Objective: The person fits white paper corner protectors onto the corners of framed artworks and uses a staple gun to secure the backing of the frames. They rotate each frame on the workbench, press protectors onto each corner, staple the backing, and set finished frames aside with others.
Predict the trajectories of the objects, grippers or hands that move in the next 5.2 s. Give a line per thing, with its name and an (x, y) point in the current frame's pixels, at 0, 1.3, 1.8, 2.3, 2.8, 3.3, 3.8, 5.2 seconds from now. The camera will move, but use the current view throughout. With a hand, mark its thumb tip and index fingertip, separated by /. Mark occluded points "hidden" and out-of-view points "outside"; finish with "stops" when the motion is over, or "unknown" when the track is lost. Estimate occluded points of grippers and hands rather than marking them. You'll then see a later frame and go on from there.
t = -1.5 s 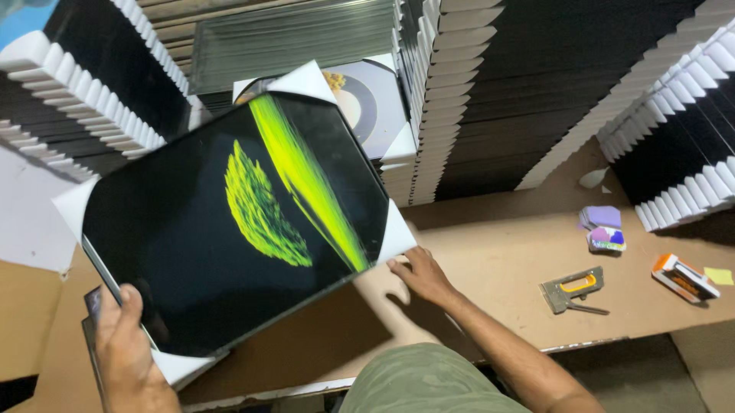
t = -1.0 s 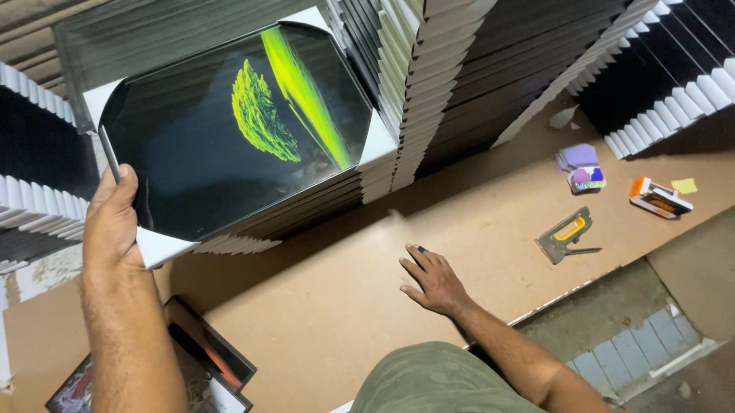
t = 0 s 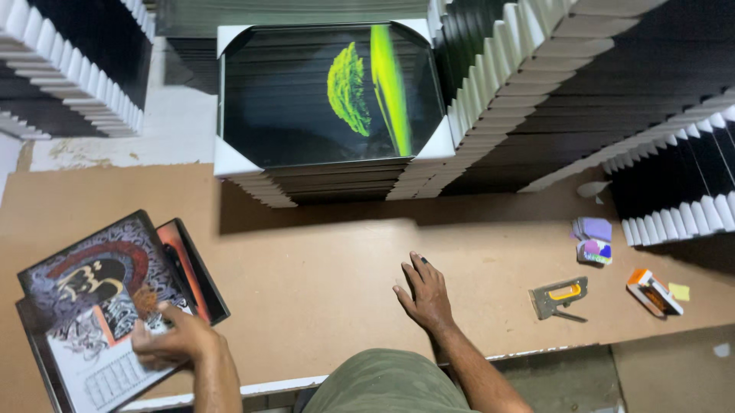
framed calligraphy picture with white backing: (109, 312) (338, 368) (469, 324) (484, 335) (482, 347) (474, 360) (408, 304) (410, 320)
gray and yellow staple gun: (559, 298) (559, 298) (559, 298) (559, 298) (559, 298) (560, 301) (560, 305) (554, 318)
white paper corner protector: hidden (611, 253) (642, 234) (651, 325) (660, 343) (678, 366) (544, 316) (532, 313)
left hand: (157, 295)/(138, 313) (354, 356)/(328, 345) (558, 369)/(562, 337) (664, 353)/(642, 323) (662, 372)/(679, 367) (701, 392)/(698, 355) (556, 323)/(543, 318) (545, 324)/(535, 302)
right hand: (393, 285)/(402, 258) (609, 267)/(611, 243) (660, 236)/(662, 234) (669, 309)/(680, 303) (678, 337)/(687, 327) (635, 330)/(635, 341) (582, 329)/(583, 302) (539, 327)/(557, 315)

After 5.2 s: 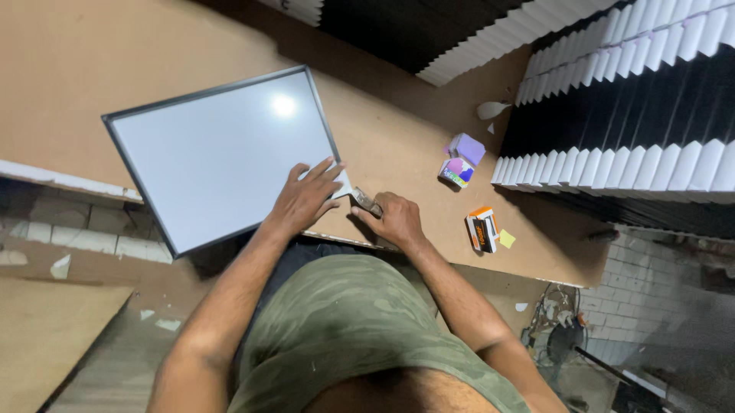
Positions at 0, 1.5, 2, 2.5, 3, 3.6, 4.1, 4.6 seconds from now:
framed calligraphy picture with white backing: (224, 158) (245, 234) (250, 238) (274, 255) (243, 185) (206, 151) (201, 153) (207, 148)
gray and yellow staple gun: (367, 204) (415, 261) (415, 261) (411, 227) (410, 213) (363, 208) (341, 204) (403, 215)
white paper corner protector: (341, 185) hidden hidden hidden (335, 83) (224, 46) (219, 47) (230, 40)
white paper corner protector: hidden (391, 182) (338, 199) (365, 249) (323, 195) stops
left hand: (349, 201)/(349, 175) (365, 235)/(344, 166) (340, 232)/(331, 224) (362, 270)/(356, 236) (312, 223)/(306, 201) (339, 201)/(329, 192) (337, 198)/(330, 187) (227, 250)/(225, 242)
right hand: (344, 205)/(372, 203) (418, 196)/(430, 181) (392, 214)/(396, 201) (350, 217)/(348, 239) (386, 222)/(399, 199) (346, 216)/(368, 213) (314, 209)/(340, 205) (434, 181)/(457, 164)

